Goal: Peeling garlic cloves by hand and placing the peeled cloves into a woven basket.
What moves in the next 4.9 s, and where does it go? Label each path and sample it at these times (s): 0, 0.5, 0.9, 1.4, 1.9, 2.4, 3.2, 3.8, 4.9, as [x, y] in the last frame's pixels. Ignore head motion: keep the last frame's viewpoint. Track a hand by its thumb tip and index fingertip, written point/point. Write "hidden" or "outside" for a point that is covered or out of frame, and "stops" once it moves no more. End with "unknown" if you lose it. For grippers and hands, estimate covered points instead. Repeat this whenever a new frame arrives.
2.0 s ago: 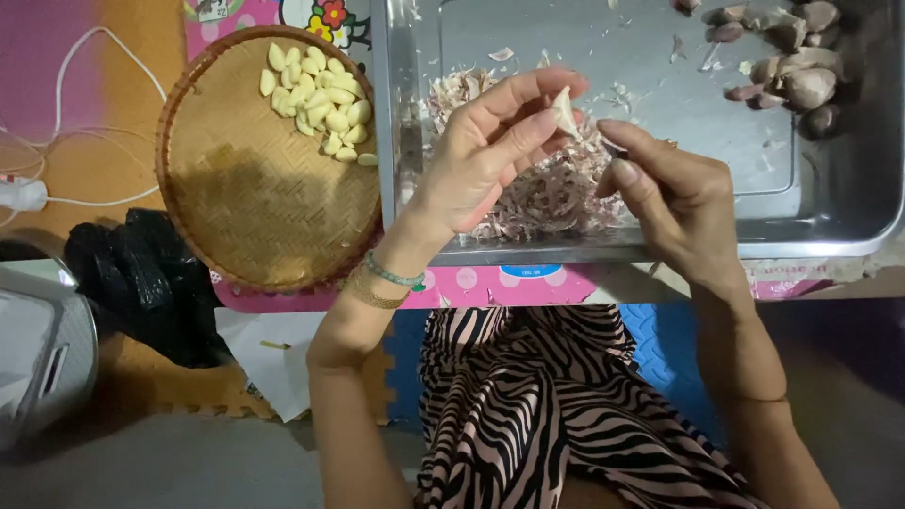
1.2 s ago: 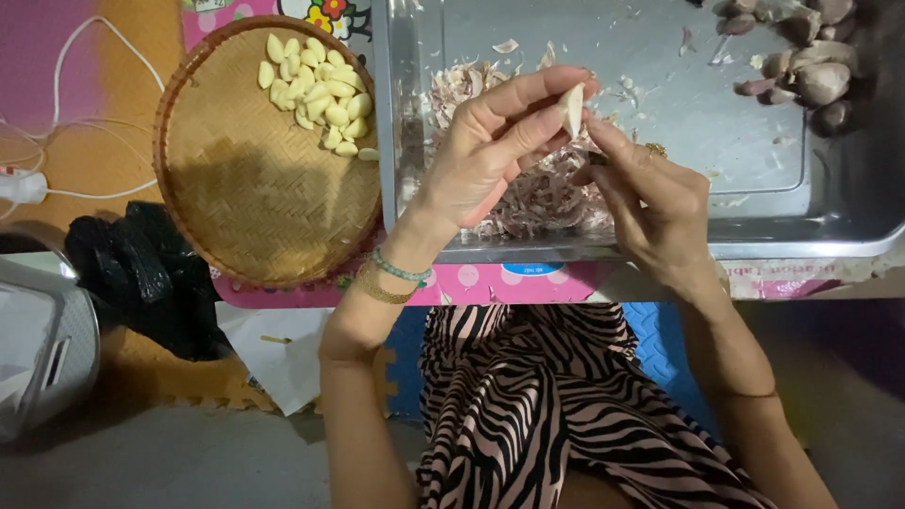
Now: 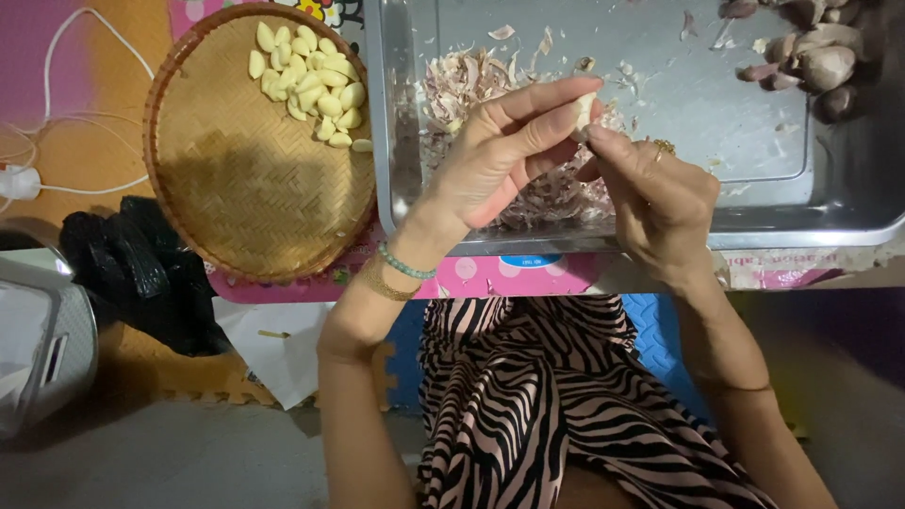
garlic clove: [584, 113] [586, 116] [597, 105] [591, 97] [589, 101] [566, 107] [555, 93] [558, 93] [553, 101]
small paring knife: [588, 144] [595, 139] [600, 135] [604, 133] [602, 127] [614, 129] [608, 130] [604, 130] [616, 139]
left hand: [566, 126]/[583, 84] [566, 131]/[583, 90] [576, 126]/[591, 76] [574, 121]/[585, 67] [572, 123]/[588, 69] [552, 126]/[562, 64] [547, 115]/[546, 72] [557, 119]/[552, 69] [559, 138]/[553, 69]
right hand: [594, 162]/[590, 133] [589, 162]/[589, 142] [617, 162]/[609, 130] [609, 163]/[606, 115] [616, 156]/[611, 109] [615, 137]/[612, 115] [591, 171]/[576, 133] [602, 150]/[601, 111] [618, 154]/[615, 110]

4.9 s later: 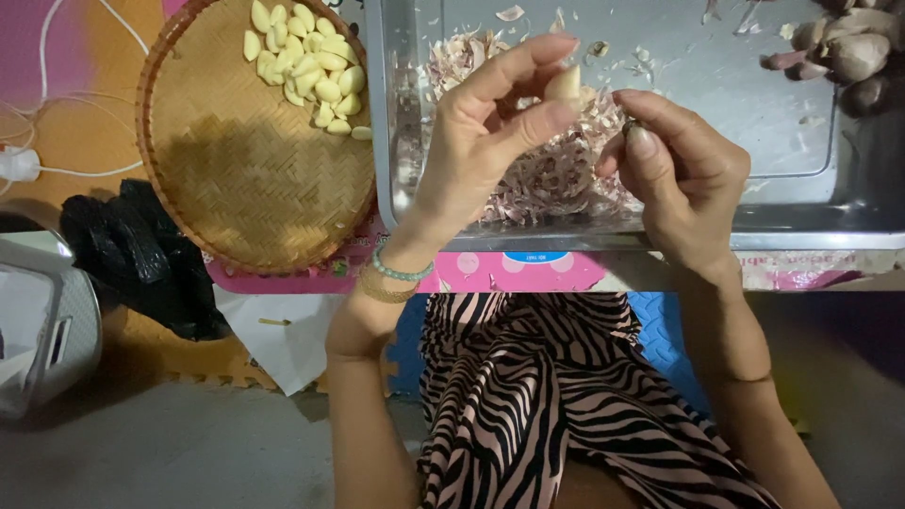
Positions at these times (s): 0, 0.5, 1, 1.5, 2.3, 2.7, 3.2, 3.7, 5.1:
garlic clove: [564, 86] [577, 105] [576, 102] [598, 96] [604, 85] [604, 89] [613, 91] [613, 95] [602, 91]
small paring knife: [629, 127] [619, 134] [617, 136] [613, 124] [607, 108] [605, 112] [613, 115] [614, 119] [598, 119]
left hand: [569, 125]/[566, 51] [554, 99]/[573, 59] [548, 96]/[561, 71] [577, 111]/[603, 62] [583, 111]/[613, 57] [582, 116]/[606, 60] [591, 120]/[610, 63] [591, 123]/[611, 64] [572, 112]/[591, 67]
right hand: [631, 144]/[628, 97] [619, 152]/[618, 101] [618, 152]/[625, 90] [625, 161]/[618, 100] [623, 141]/[616, 102] [617, 137]/[615, 110] [628, 138]/[625, 108] [625, 140]/[627, 110] [608, 148]/[609, 112]

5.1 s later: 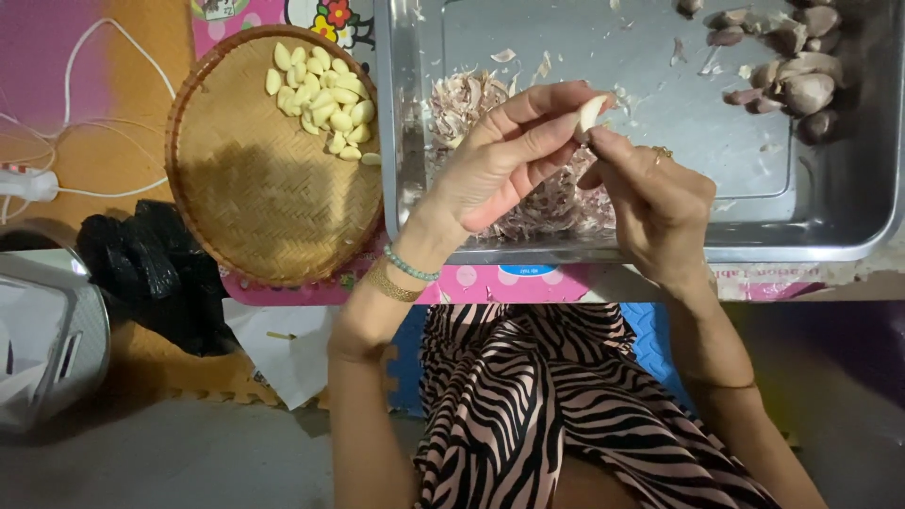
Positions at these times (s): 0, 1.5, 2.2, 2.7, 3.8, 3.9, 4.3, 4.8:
garlic clove: [590, 115] [593, 116] [581, 121] [570, 111] [577, 106] [576, 105] [576, 106] [584, 108]
small paring knife: [587, 140] [587, 144] [629, 124] [585, 150] [595, 124] [593, 125] hidden hidden
left hand: [563, 133]/[580, 93] [570, 137]/[580, 94] [559, 134]/[581, 79] [556, 133]/[566, 72] [572, 132]/[575, 90] stops
right hand: [597, 166]/[596, 133] [594, 160]/[591, 131] [637, 142]/[633, 106] [587, 169]/[586, 132] [601, 155]/[602, 118] [601, 154]/[601, 117] [597, 149]/[598, 120] [611, 149]/[614, 112]

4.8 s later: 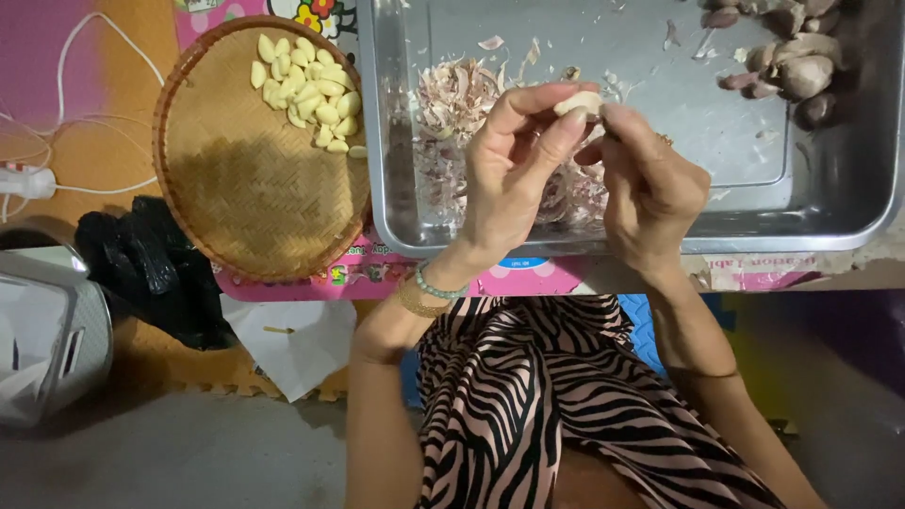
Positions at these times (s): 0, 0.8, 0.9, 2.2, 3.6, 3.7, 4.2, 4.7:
garlic clove: [580, 105] [584, 107] [584, 107] [583, 100] [596, 115] [597, 116] [588, 117] [590, 129]
small paring knife: hidden [614, 125] [619, 124] hidden [614, 134] [617, 133] [638, 134] hidden
left hand: [576, 131]/[574, 91] [574, 128]/[581, 85] [571, 125]/[580, 81] [571, 120]/[581, 84] [579, 128]/[593, 91] [578, 130]/[593, 92] [567, 122]/[587, 84] [572, 132]/[593, 94]
right hand: [609, 146]/[610, 108] [618, 143]/[622, 106] [624, 141]/[626, 105] [597, 144]/[597, 117] [621, 155]/[619, 119] [626, 150]/[623, 118] [639, 149]/[655, 131] [635, 152]/[630, 119]

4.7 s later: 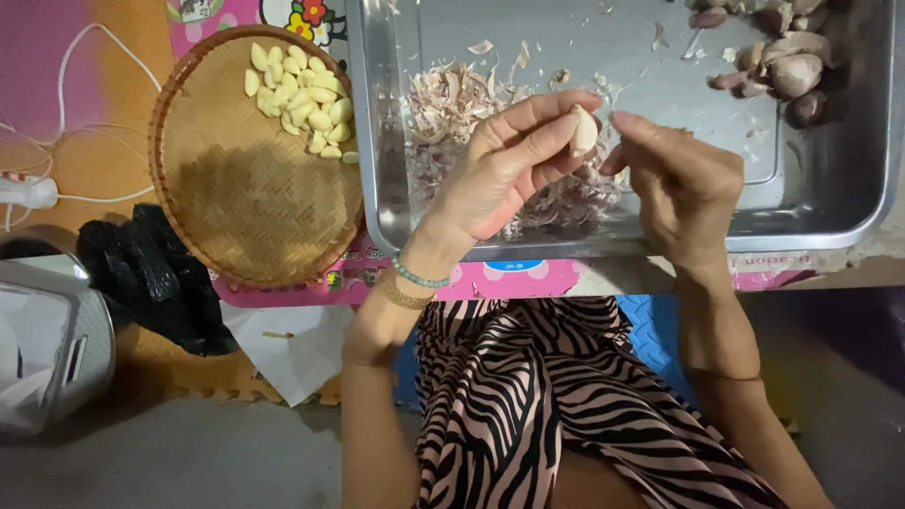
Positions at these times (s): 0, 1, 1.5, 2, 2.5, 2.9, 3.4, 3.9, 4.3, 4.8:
garlic clove: [583, 130] [583, 118] [578, 115] [581, 121] [574, 109] [573, 112] [576, 116] [589, 115] [588, 119] [582, 123]
small paring knife: hidden hidden hidden hidden [614, 145] [600, 140] [609, 138] [618, 136] [625, 134] [633, 132]
left hand: [564, 134]/[585, 95] [570, 130]/[585, 94] [563, 129]/[573, 92] [564, 127]/[580, 91] [557, 115]/[576, 82] [571, 136]/[577, 93] [578, 138]/[577, 105] [589, 140]/[587, 111] [575, 137]/[586, 94] [559, 117]/[586, 94]
right hand: [629, 151]/[623, 119] [598, 175]/[596, 138] [590, 160]/[586, 138] [624, 166]/[612, 121] [610, 165]/[613, 121] [602, 162]/[602, 116] [606, 161]/[603, 121] [622, 156]/[619, 116] [632, 146]/[629, 115] [638, 147]/[636, 121]

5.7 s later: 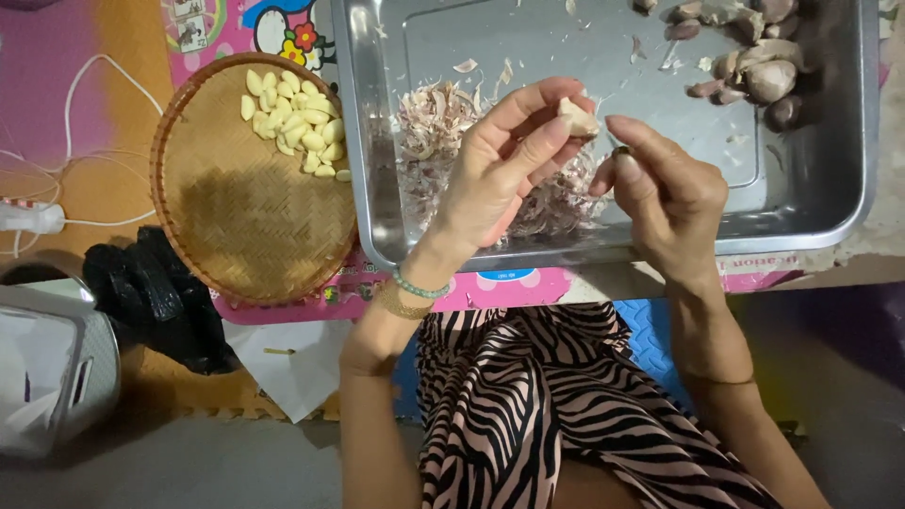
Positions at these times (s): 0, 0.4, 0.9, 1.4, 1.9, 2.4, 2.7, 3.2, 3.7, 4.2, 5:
small paring knife: [619, 150] [612, 145] [601, 141] [597, 138] [593, 139] [591, 132] [587, 133] [589, 136] [597, 140] [629, 135] [593, 135]
left hand: [562, 137]/[570, 85] [581, 158]/[578, 122] [586, 164]/[580, 110] [584, 153]/[580, 113] [581, 154]/[575, 122] [583, 152]/[572, 119] [585, 150]/[572, 124] [574, 151]/[566, 119] [563, 156]/[565, 110] [540, 117]/[560, 89] [554, 133]/[562, 107]
right hand: [617, 163]/[617, 119] [612, 160]/[614, 114] [608, 162]/[606, 122] [607, 148]/[597, 117] [604, 148]/[593, 122] [604, 144]/[592, 119] [600, 147]/[593, 121] [597, 143]/[587, 117] [607, 155]/[598, 122] [631, 146]/[624, 106] [608, 167]/[592, 121]

